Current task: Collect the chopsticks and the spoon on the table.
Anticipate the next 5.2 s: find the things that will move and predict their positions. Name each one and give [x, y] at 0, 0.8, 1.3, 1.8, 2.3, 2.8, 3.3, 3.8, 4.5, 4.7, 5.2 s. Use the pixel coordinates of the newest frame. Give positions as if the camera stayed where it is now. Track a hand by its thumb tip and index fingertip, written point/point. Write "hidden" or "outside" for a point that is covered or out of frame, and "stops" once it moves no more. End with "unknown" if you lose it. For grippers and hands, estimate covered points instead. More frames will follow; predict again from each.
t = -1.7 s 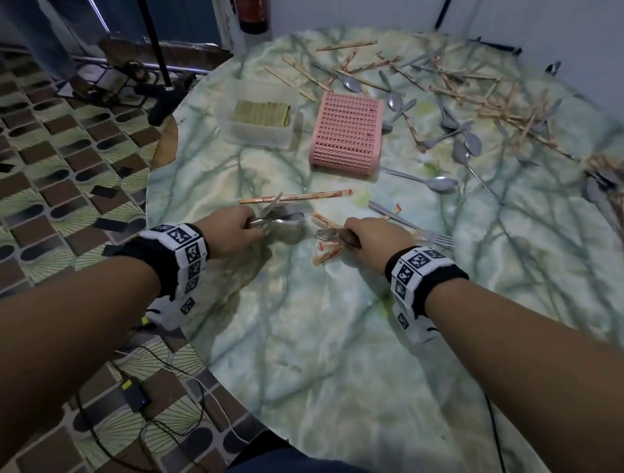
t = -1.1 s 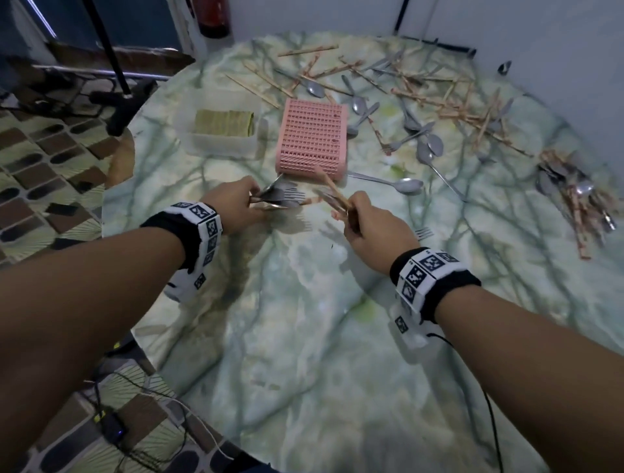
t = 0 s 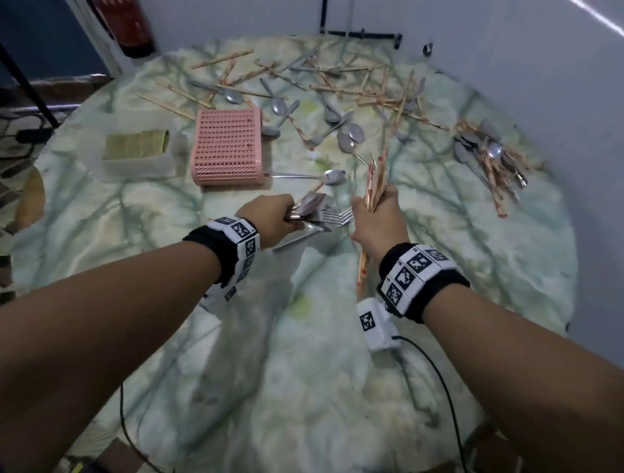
bunch of metal spoons and forks: [308, 210] [304, 215] [296, 208] [308, 169] [330, 167] [337, 172] [411, 161] [463, 145] [462, 154] [471, 152] [463, 160]
bunch of patterned chopsticks: [372, 200] [366, 180] [348, 163] [401, 151] [397, 153] [389, 167] [488, 172] [559, 140] [522, 149] [515, 160] [514, 173]
metal spoon: [311, 177] [311, 177] [311, 177] [358, 184] [322, 162] [330, 164] [404, 152] hidden hidden hidden hidden
metal spoon: [356, 153] [356, 153] [356, 153] [356, 153] [356, 153] [365, 163] [456, 152] [534, 119] [520, 128] stops
metal fork: [314, 230] [307, 211] hidden hidden hidden hidden hidden hidden hidden hidden hidden
left hand: [305, 224]/[289, 220] [291, 235]/[281, 229] [280, 220]/[279, 212] [315, 182]/[308, 170] [344, 186]/[334, 201] [349, 190]/[341, 202] [418, 175]/[411, 184] [467, 166]/[457, 170] [474, 170]/[450, 164] [488, 154]/[456, 164] [463, 160]/[448, 165]
right hand: [355, 192]/[367, 193] [356, 191]/[364, 187] [338, 172]/[342, 175] [388, 158]/[390, 158] [391, 170]/[392, 168] [389, 190]/[392, 186] [476, 175]/[469, 183] [548, 143]/[539, 145] [514, 153]/[513, 153] [504, 154]/[500, 155] [507, 156]/[507, 161]

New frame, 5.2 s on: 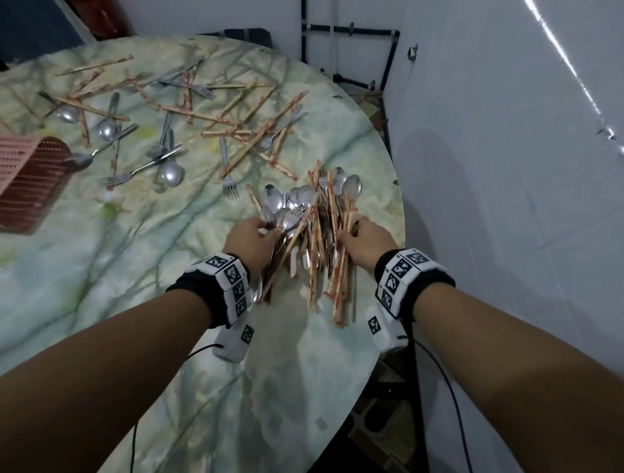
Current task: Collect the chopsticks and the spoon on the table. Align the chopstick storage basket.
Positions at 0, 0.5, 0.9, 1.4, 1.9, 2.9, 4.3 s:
pink perforated cutlery basket: [29, 182] [29, 182] [29, 182] [29, 182] [29, 182] [45, 194] [210, 193]
bunch of metal spoons and forks: [281, 226] [275, 234] [269, 239] [269, 239] [269, 239] [269, 239] hidden
left hand: [275, 228]/[268, 228] [268, 230]/[258, 229] [256, 239]/[239, 223] [81, 297]/[66, 267] outside outside [124, 213]/[105, 186]
right hand: [339, 229]/[349, 233] [349, 224]/[373, 220] [324, 232]/[337, 215] [110, 281]/[141, 259] outside outside/[17, 216] [205, 198]/[216, 170]

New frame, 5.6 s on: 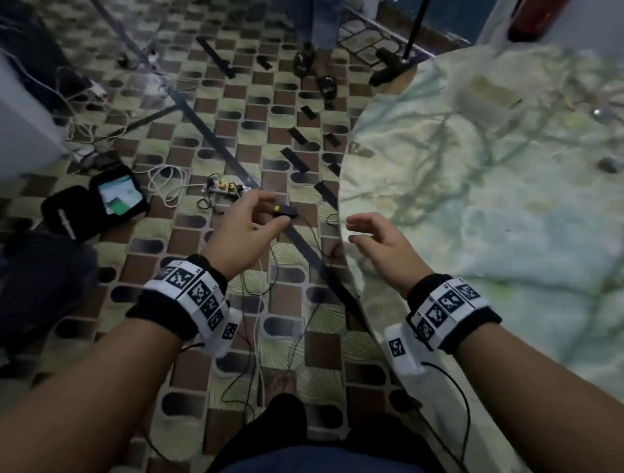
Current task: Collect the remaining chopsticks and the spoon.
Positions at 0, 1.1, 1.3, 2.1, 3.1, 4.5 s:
left hand: [287, 216]/[279, 199] [278, 144]/[273, 135] [265, 118]/[263, 111] [325, 48]/[326, 43] outside [579, 31]/[596, 35]
right hand: [356, 237]/[347, 222] [308, 153]/[309, 148] [297, 127]/[301, 124] [348, 54]/[352, 56] outside/[436, 3] [569, 44]/[570, 58]

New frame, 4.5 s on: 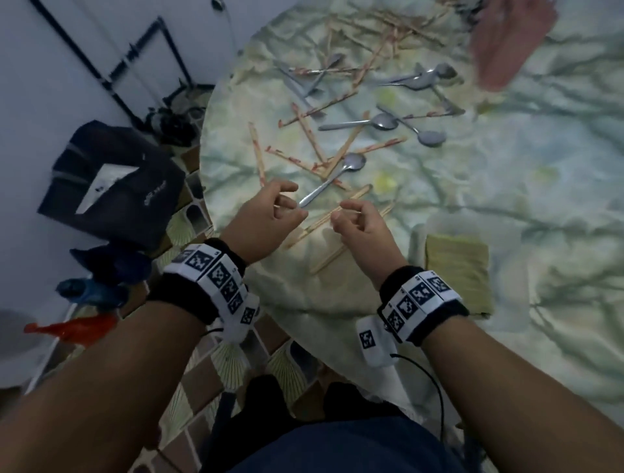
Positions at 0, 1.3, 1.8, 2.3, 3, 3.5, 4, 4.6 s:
bundle of chopsticks with cutlery: hidden hidden hidden hidden outside [397, 8] outside outside
left hand: [306, 207]/[298, 188] [212, 57]/[214, 45] [222, 11]/[232, 3] outside outside [394, 7]/[399, 9] outside outside
right hand: [334, 212]/[339, 205] [229, 62]/[242, 66] [241, 22]/[257, 28] outside/[309, 4] outside outside/[410, 3] [399, 15]/[407, 18] [402, 3]/[411, 2]

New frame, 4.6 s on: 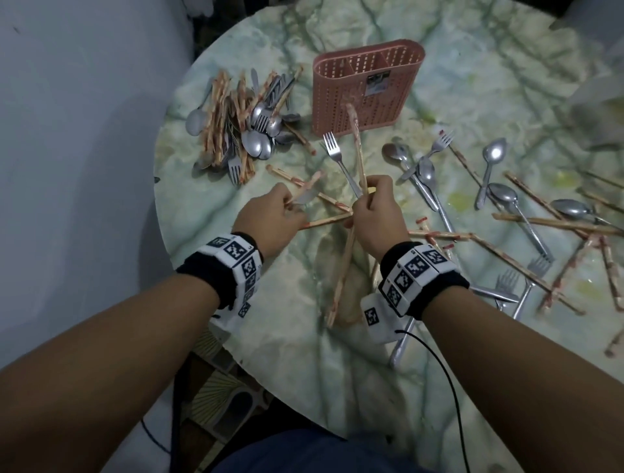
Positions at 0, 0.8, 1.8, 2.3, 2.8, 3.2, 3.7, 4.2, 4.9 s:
bundle of chopsticks with cutlery: [302, 193] [321, 204] [351, 215] [313, 160] [301, 167] [302, 163] [301, 174] [326, 195] [383, 241]
bundle of chopsticks with forks: [359, 185] [410, 194] [404, 199] [392, 201] [357, 179] [348, 197] [345, 189] [386, 197] [473, 220]
metal fork: [342, 164] [342, 164] [342, 164] [342, 164] [342, 164] [332, 183] [320, 205] hidden hidden
left hand: [301, 209]/[287, 207] [338, 229]/[310, 234] [351, 239]/[342, 248] [332, 185]/[302, 188] [316, 192]/[295, 202] [313, 192]/[303, 206] [324, 197]/[297, 209] [322, 222]/[304, 221] [366, 262]/[361, 262]
right hand: [362, 199]/[361, 187] [406, 200]/[409, 194] [410, 216]/[421, 214] [375, 231]/[391, 224] [361, 197]/[373, 198] [361, 220]/[368, 220] [363, 214]/[368, 217] [383, 225]/[404, 234] [470, 238]/[466, 251]

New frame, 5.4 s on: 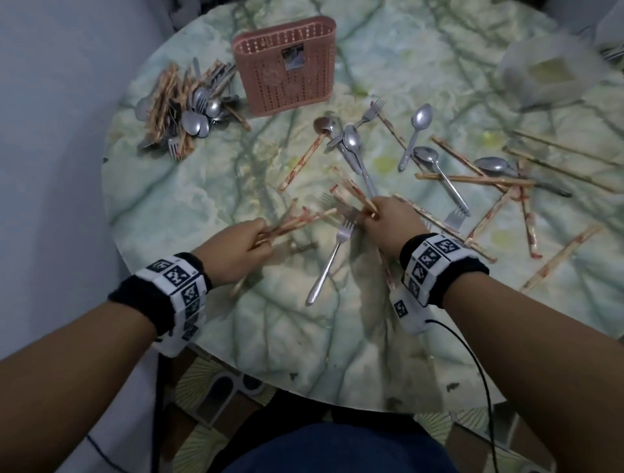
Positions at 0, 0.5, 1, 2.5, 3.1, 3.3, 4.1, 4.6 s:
bundle of chopsticks with cutlery: [284, 226] [336, 223] [286, 211] [313, 198] [300, 183] [295, 175] [301, 144] [270, 158]
bundle of chopsticks with forks: [357, 198] [387, 159] [368, 200] [410, 225] [381, 223] [372, 222] [361, 145] [348, 138]
left hand: [275, 244]/[264, 247] [340, 250]/[321, 249] [290, 235]/[276, 233] [318, 214]/[306, 218] [305, 201]/[292, 202] [299, 197]/[287, 195] [300, 164]/[282, 163] [264, 178]/[256, 179]
right hand: [362, 215]/[363, 220] [381, 172]/[394, 176] [366, 218]/[382, 227] [408, 249]/[433, 259] [398, 247]/[408, 253] [378, 249]/[395, 252] [359, 174]/[367, 176] [366, 169]/[368, 159]

